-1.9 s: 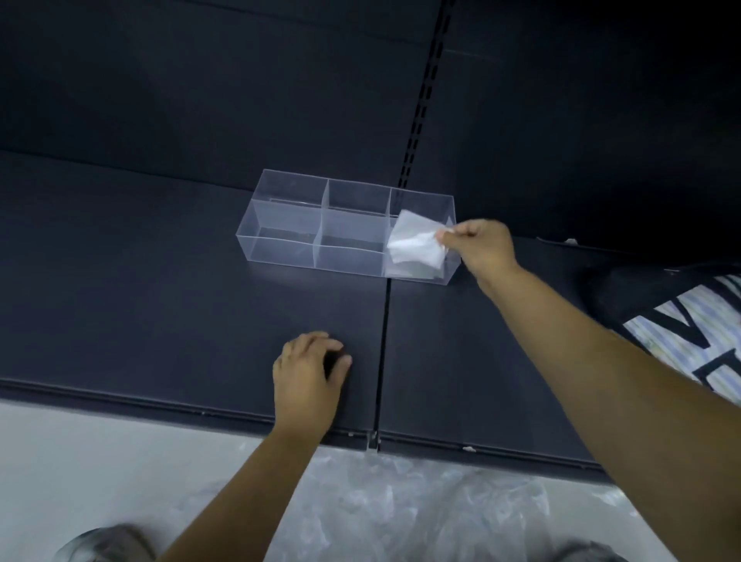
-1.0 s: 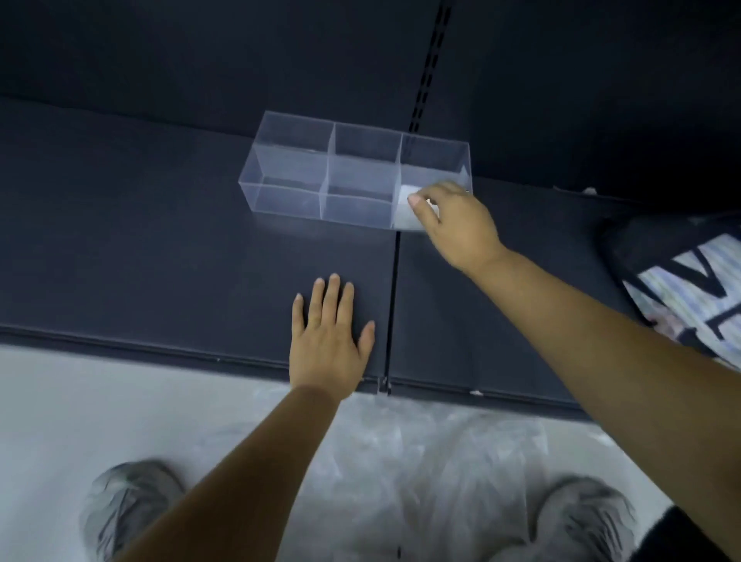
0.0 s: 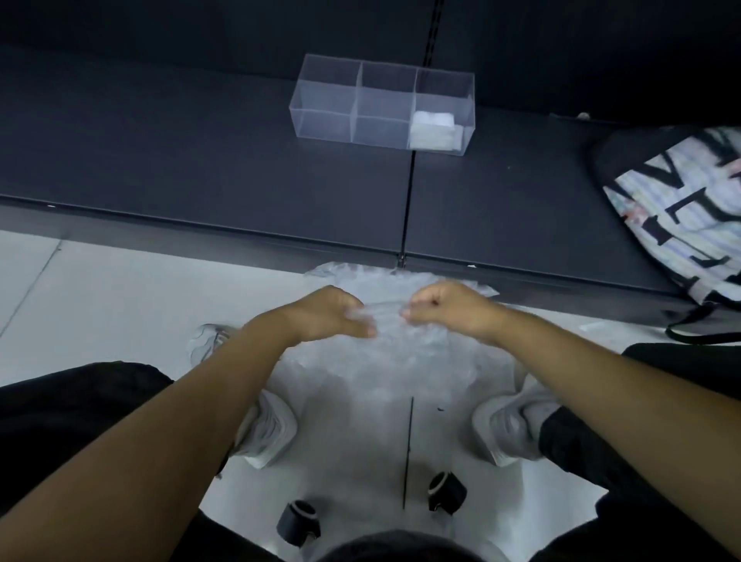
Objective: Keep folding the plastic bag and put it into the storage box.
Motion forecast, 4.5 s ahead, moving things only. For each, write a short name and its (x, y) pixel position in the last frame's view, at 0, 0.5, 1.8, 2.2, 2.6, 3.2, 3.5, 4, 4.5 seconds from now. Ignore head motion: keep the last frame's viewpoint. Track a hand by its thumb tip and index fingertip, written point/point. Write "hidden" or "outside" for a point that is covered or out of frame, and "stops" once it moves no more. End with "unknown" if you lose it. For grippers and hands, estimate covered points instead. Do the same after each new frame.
translucent plastic bag: (391, 342) (412, 287) (403, 291) (417, 262) (402, 210) (388, 201) (377, 212) (390, 213) (394, 215)
left hand: (382, 334)/(374, 330) (328, 230)/(337, 249) (342, 232)/(343, 252) (442, 177)/(438, 185) (379, 139)/(378, 146) (331, 142)/(332, 146) (322, 184)/(317, 204) (324, 242)/(324, 254) (336, 254)/(335, 263)
right hand: (397, 314)/(408, 326) (505, 214)/(493, 251) (488, 223)/(490, 236) (437, 192)/(437, 199) (464, 232)/(459, 225) (535, 146)/(534, 142) (467, 229)/(464, 227) (502, 234)/(509, 255) (511, 258)/(513, 254)

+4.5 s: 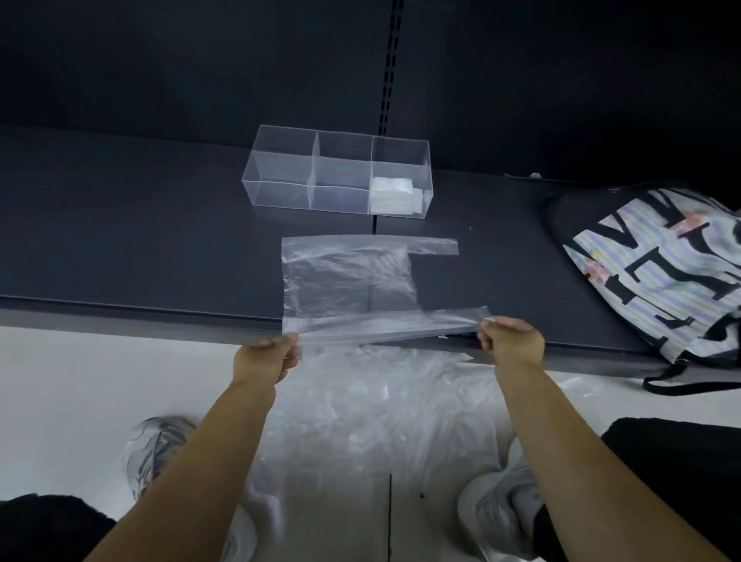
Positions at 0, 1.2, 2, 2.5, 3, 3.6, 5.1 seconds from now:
translucent plastic bag: (357, 287) (349, 287) (343, 265) (350, 267) (341, 271) (349, 263) (354, 279)
left hand: (295, 334)/(295, 344) (327, 377)/(331, 330) (279, 245)/(274, 252) (301, 260)/(306, 240) (300, 277)/(281, 244) (365, 301)/(351, 263) (274, 276)/(270, 267)
right hand: (482, 325)/(483, 322) (387, 367)/(395, 322) (440, 245)/(444, 253) (414, 238)/(418, 222) (370, 266)/(384, 237) (393, 289)/(395, 295) (405, 258)/(409, 259)

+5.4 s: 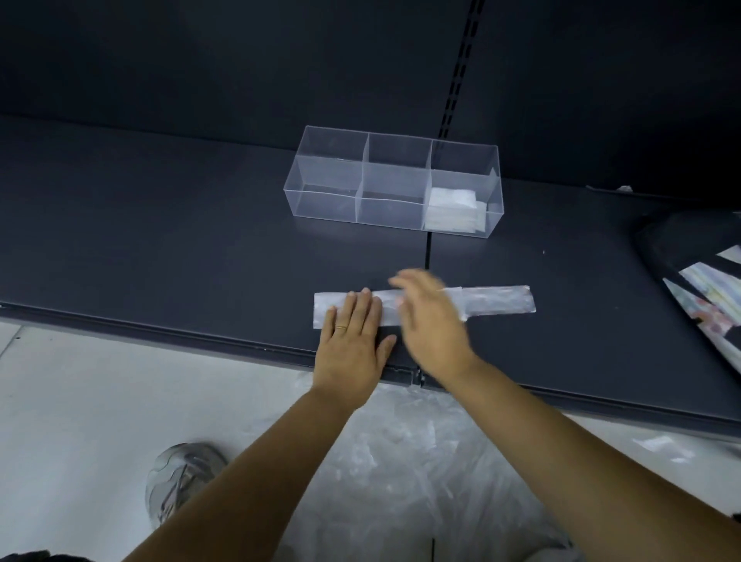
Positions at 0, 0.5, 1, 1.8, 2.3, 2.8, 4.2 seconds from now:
translucent plastic bag: (396, 307) (420, 305) (432, 314) (434, 318) (460, 340) (453, 331) (443, 322)
left hand: (387, 331)/(374, 292) (376, 340)/(358, 292) (382, 341)/(368, 293) (510, 371)/(464, 315) (553, 361)/(540, 321) (458, 315)/(480, 312) (432, 304)/(434, 304)
right hand: (401, 296)/(394, 277) (503, 298)/(506, 274) (511, 322)/(513, 313) (543, 339)/(549, 345) (550, 348)/(558, 345) (480, 329)/(481, 353) (462, 329)/(462, 321)

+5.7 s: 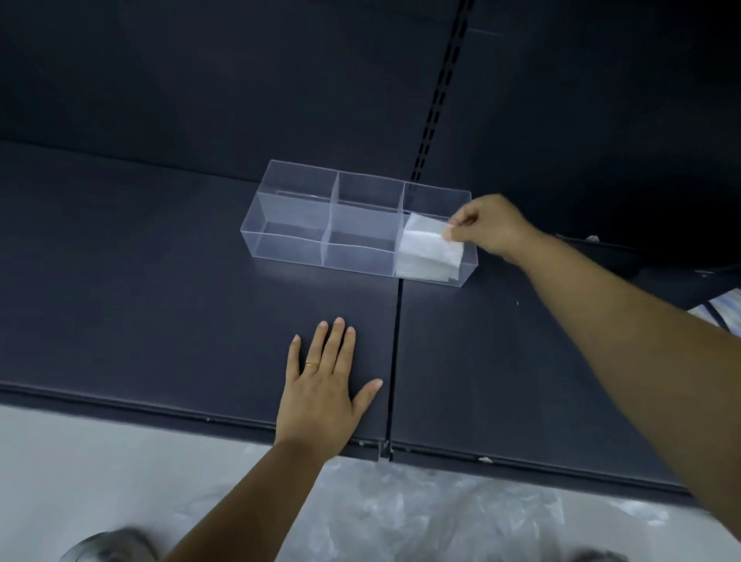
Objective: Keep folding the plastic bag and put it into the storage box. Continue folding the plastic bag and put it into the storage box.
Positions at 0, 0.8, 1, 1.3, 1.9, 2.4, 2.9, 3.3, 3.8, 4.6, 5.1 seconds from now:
translucent plastic bag: (431, 241) (423, 255) stops
translucent plastic bag: hidden hidden hidden hidden (472, 548) (580, 508) (450, 393) (417, 392) (393, 396) (349, 383) (362, 354)
left hand: (376, 375)/(346, 322) (374, 374)/(347, 324) (373, 377)/(347, 325) (372, 375)/(347, 325) (467, 515)/(456, 474) (488, 344)/(461, 381) (458, 335)/(455, 319) (383, 331)/(383, 349) (390, 276)/(382, 282) (301, 306)/(305, 318) (285, 298)/(281, 306)
right hand: (445, 239)/(447, 234) (449, 266)/(447, 258) (368, 545)/(375, 524) outside (515, 421)/(519, 452) outside/(648, 351) (510, 289)/(514, 306) (464, 327)/(462, 343) (446, 298)/(448, 316) (471, 366)/(473, 368) (492, 343)/(496, 347)

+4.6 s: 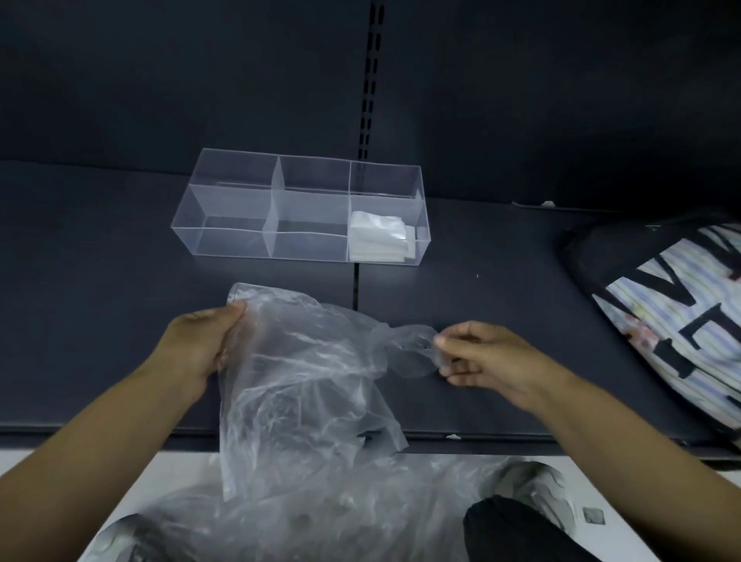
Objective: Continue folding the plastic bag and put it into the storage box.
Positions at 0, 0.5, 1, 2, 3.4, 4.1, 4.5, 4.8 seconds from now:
translucent plastic bag: (307, 377) (317, 345) (322, 352) (370, 360) (350, 354) (341, 324) (342, 327) (328, 327)
left hand: (248, 302)/(253, 314) (226, 295)/(227, 304) (257, 409)/(260, 418) (277, 399)/(263, 415) (291, 425)/(296, 431) (259, 295)/(247, 315) (295, 346)/(303, 319) (308, 362)/(293, 310)
right hand: (430, 344)/(434, 346) (448, 318)/(453, 322) (437, 378)/(439, 384) (534, 387)/(547, 347) (446, 420)/(445, 422) (461, 286)/(465, 302) (415, 283)/(406, 269) (324, 345)/(334, 294)

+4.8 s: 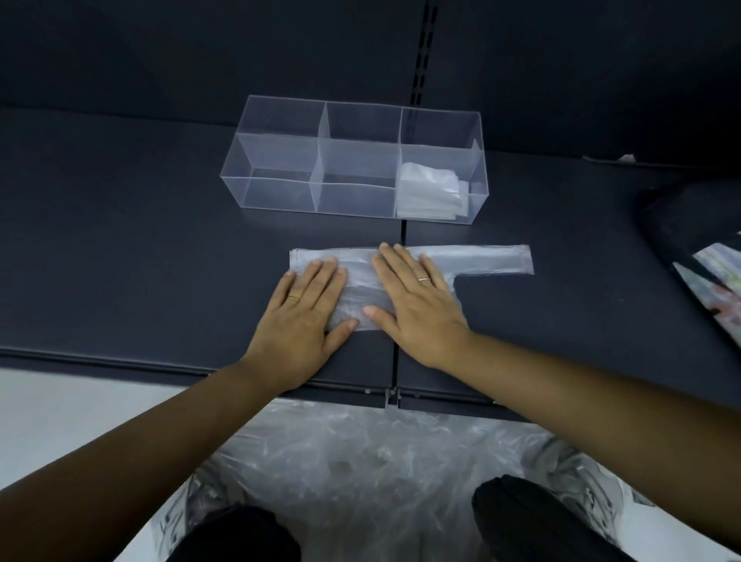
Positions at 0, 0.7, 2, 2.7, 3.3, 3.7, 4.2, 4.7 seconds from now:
translucent plastic bag: (373, 285) (390, 287) (383, 290) (398, 287) (399, 288) (415, 321) (405, 304) (384, 320)
left hand: (353, 318)/(338, 266) (381, 348)/(379, 284) (283, 285)/(287, 294) (388, 357)/(360, 306) (387, 353)/(361, 304) (472, 412)/(463, 313) (426, 310)/(449, 314) (356, 279)/(360, 285)
right hand: (368, 302)/(380, 251) (453, 326)/(456, 312) (443, 277)/(450, 291) (419, 321)/(424, 263) (513, 263)/(514, 266) (531, 360)/(530, 347) (441, 307)/(430, 337) (428, 344)/(435, 335)

